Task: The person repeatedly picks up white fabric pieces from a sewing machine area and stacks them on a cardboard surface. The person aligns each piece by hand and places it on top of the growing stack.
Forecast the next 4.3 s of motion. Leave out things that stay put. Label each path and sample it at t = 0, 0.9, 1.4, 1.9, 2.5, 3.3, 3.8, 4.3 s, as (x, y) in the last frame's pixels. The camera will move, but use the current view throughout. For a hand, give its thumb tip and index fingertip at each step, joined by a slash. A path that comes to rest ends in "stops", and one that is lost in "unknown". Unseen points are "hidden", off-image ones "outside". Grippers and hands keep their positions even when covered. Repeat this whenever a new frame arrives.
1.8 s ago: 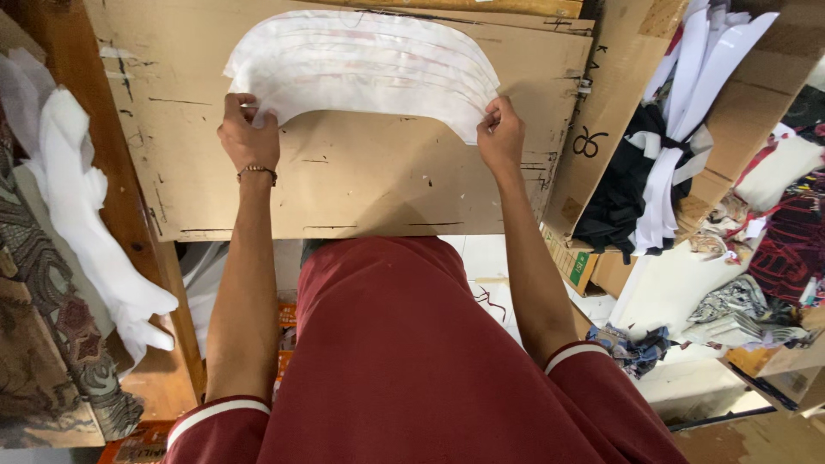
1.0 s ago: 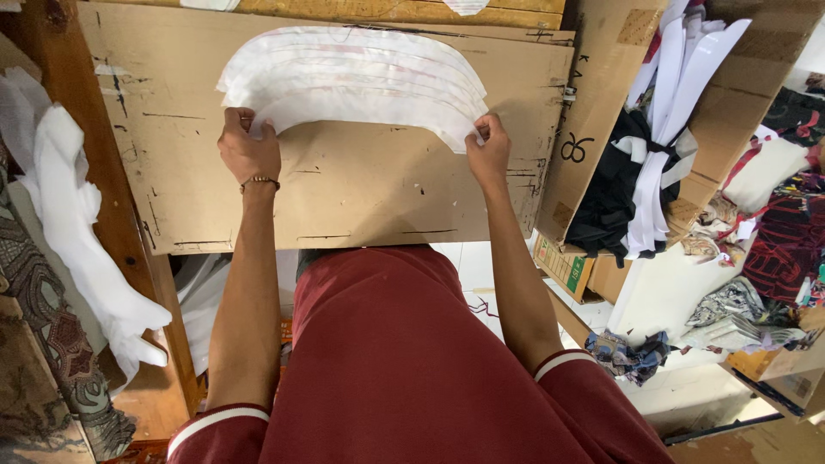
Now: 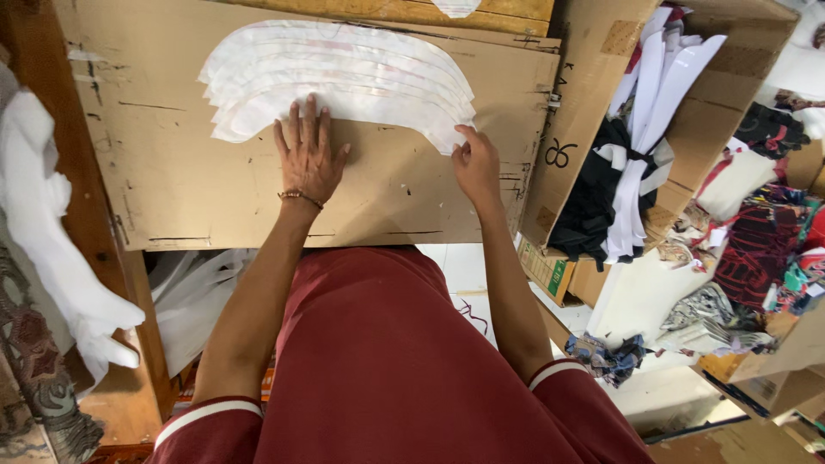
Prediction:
thin white curved interfacing strip: (346, 104) (346, 104) (346, 104) (346, 104) (346, 104) (346, 104) (426, 119) (441, 127)
left hand: (347, 147)/(324, 106) (352, 143)/(325, 101) (341, 145)/(307, 108) (333, 138)/(300, 108) (296, 123)/(288, 118) (293, 129)/(290, 125) (293, 126)/(293, 122) (362, 106)/(364, 114)
right hand: (455, 148)/(457, 127) (447, 170)/(458, 134) (489, 154)/(499, 150) (496, 166)/(499, 168) (498, 165)/(500, 166) (496, 169)/(498, 169) (500, 156)/(507, 147) (420, 146)/(414, 133)

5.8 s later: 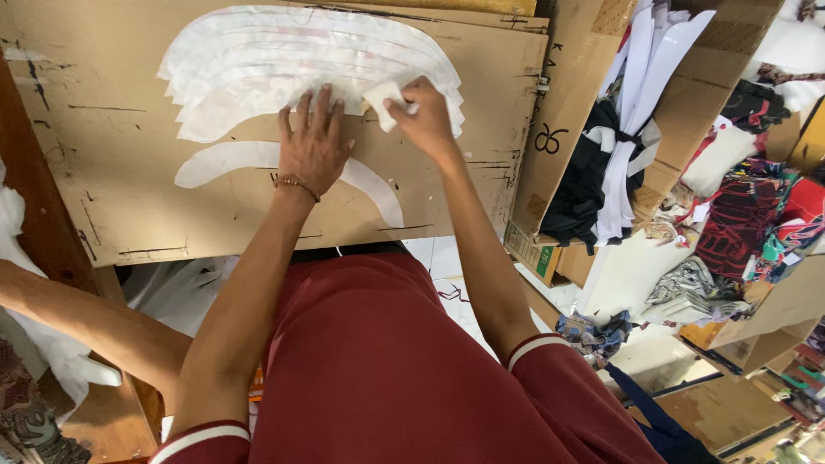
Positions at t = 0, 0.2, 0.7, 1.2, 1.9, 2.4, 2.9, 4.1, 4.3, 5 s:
thin white curved interfacing strip: (291, 157) (291, 157) (291, 157) (291, 157) (291, 157) (276, 139) (289, 162) (310, 79) (315, 80) (316, 82)
white curved fabric collar piece: (316, 95) (312, 95) (304, 99) (303, 101) (262, 88) stops
left hand: (351, 143)/(337, 99) (355, 148)/(345, 99) (358, 166)/(352, 104) (361, 164)/(358, 106) (359, 167)/(353, 118) (178, 147)/(152, 137) (194, 156)/(173, 139) (192, 73)/(187, 76) (198, 75)/(192, 76) (192, 78)/(187, 73)
right hand: (388, 103)/(399, 100) (412, 110)/(421, 114) (422, 129)/(442, 129) (452, 135)/(460, 136) (384, 143)/(383, 125) (346, 188)/(357, 177) (353, 194)/(354, 169) (403, 86)/(408, 84) (406, 90)/(410, 86) (420, 108)/(424, 94)

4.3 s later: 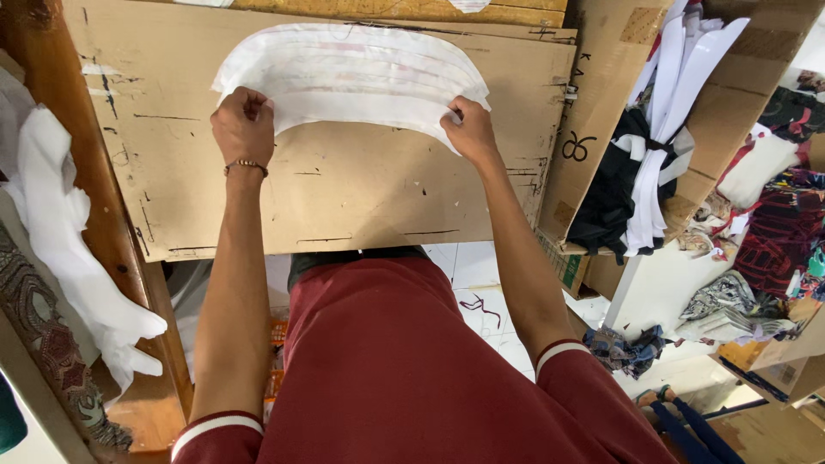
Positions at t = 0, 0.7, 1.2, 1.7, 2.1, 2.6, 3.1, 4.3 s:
left hand: (269, 103)/(264, 104) (263, 105)/(259, 101) (252, 124)/(239, 105) (250, 116)/(238, 109) (255, 115)/(247, 113) (255, 115)/(248, 115) (255, 119)/(248, 117) (248, 126)/(237, 120)
right hand: (446, 118)/(449, 114) (458, 134)/(463, 122) (468, 131)/(472, 121) (476, 127)/(479, 119) (467, 129)/(471, 123) (470, 130)/(473, 126) (469, 132)/(471, 128) (464, 139)/(472, 125)

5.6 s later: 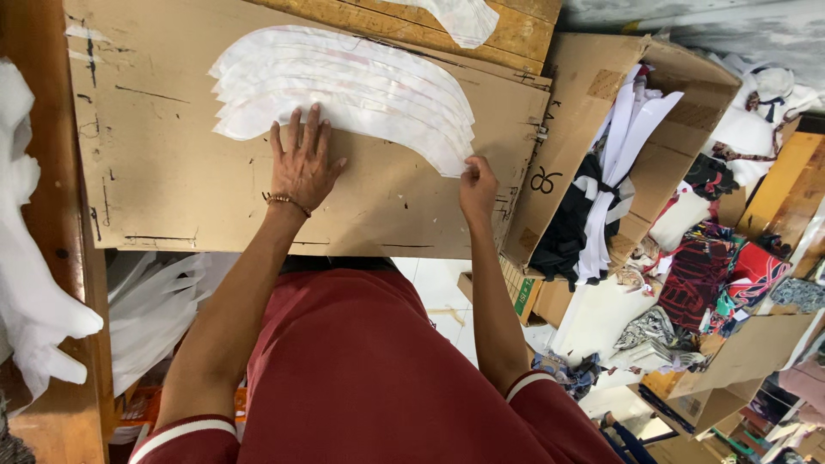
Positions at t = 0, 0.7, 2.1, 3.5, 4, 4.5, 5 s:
white curved fabric collar piece: hidden outside (369, 26) (342, 120) stops
left hand: (343, 163)/(325, 121) (192, 60)/(144, 22) (339, 21)/(328, 22) (235, 120)/(227, 109) (233, 131)/(225, 120) (229, 132)/(221, 122) (238, 136)/(227, 125)
right hand: (466, 172)/(467, 162) (407, 123)/(407, 115) (463, 33)/outside (440, 147)/(444, 131) (442, 149)/(446, 134) (441, 147)/(444, 131) (433, 141)/(441, 127)

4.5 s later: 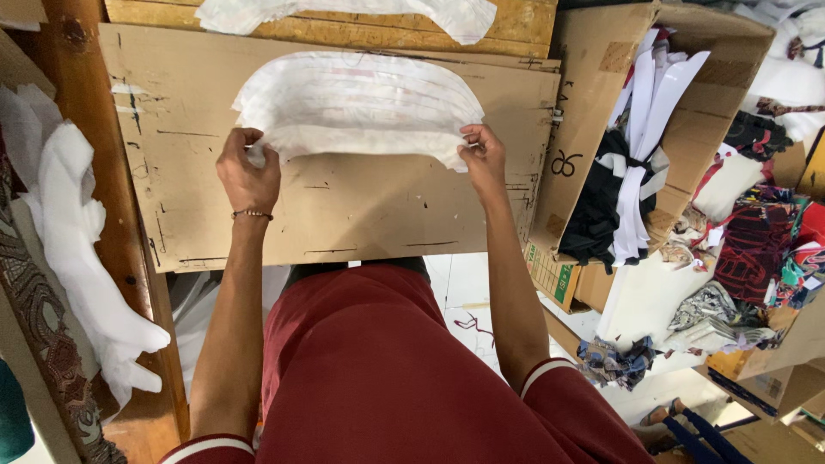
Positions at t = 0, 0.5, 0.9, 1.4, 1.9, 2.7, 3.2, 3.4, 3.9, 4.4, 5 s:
white curved fabric collar piece: (361, 139) (361, 138) (365, 143) (349, 164) stops
thin white curved interfacing strip: hidden hidden hidden hidden hidden (120, 269) (34, 291) (57, 208) (164, 261) (342, 351) (336, 219)
left hand: (267, 149)/(260, 141) (274, 152)/(265, 144) (275, 151)/(262, 141) (208, 202)/(183, 200) (101, 329)/(104, 347) (115, 353)/(127, 355) (93, 312)/(95, 315) (128, 183)/(97, 180) (235, 420)/(92, 382) (267, 431)/(273, 416) (224, 182)/(219, 162)
right hand: (457, 152)/(459, 138) (449, 149)/(456, 135) (459, 172)/(466, 156) (481, 214)/(490, 208) (457, 222)/(465, 212) (414, 207)/(417, 197) (310, 200)/(310, 197) (226, 192)/(219, 168) (308, 292)/(274, 258) (371, 318)/(351, 292) (438, 282)/(432, 267)

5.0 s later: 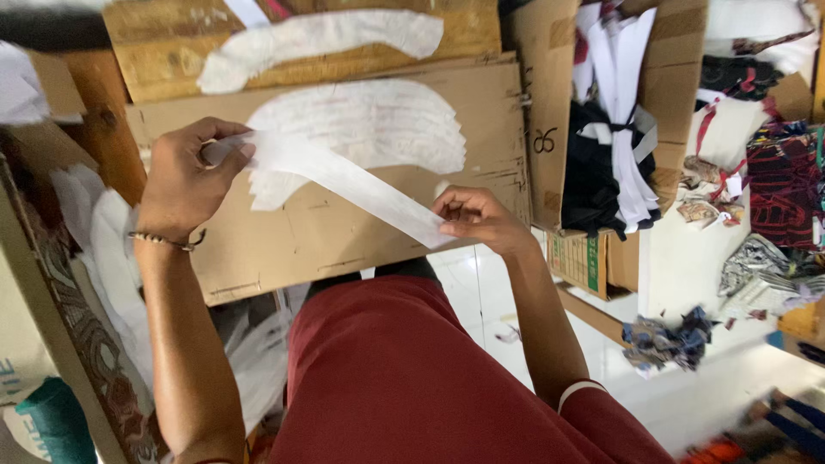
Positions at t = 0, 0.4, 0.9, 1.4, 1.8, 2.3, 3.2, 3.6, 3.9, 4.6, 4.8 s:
thin white curved interfacing strip: (342, 177) (358, 206) (369, 191) (340, 205) (369, 205) (302, 188) (332, 189) (319, 163) (354, 155) stops
left hand: (248, 149)/(243, 135) (259, 211)/(255, 212) (344, 236)/(337, 237) (297, 209)/(292, 212) (339, 206)/(332, 209) (207, 198)/(207, 199) (318, 174)/(312, 179) (236, 151)/(232, 156) (257, 169)/(255, 174) (274, 176)/(272, 177) (272, 176)/(272, 176)
right hand: (440, 230)/(434, 220) (436, 211)/(434, 209) (380, 230)/(381, 187) (393, 236)/(391, 229) (389, 219)/(371, 205) (393, 213)/(401, 212) (341, 205)/(323, 177) (408, 193)/(401, 183) (428, 158)/(432, 156) (428, 151)/(430, 148) (430, 152)/(432, 148)

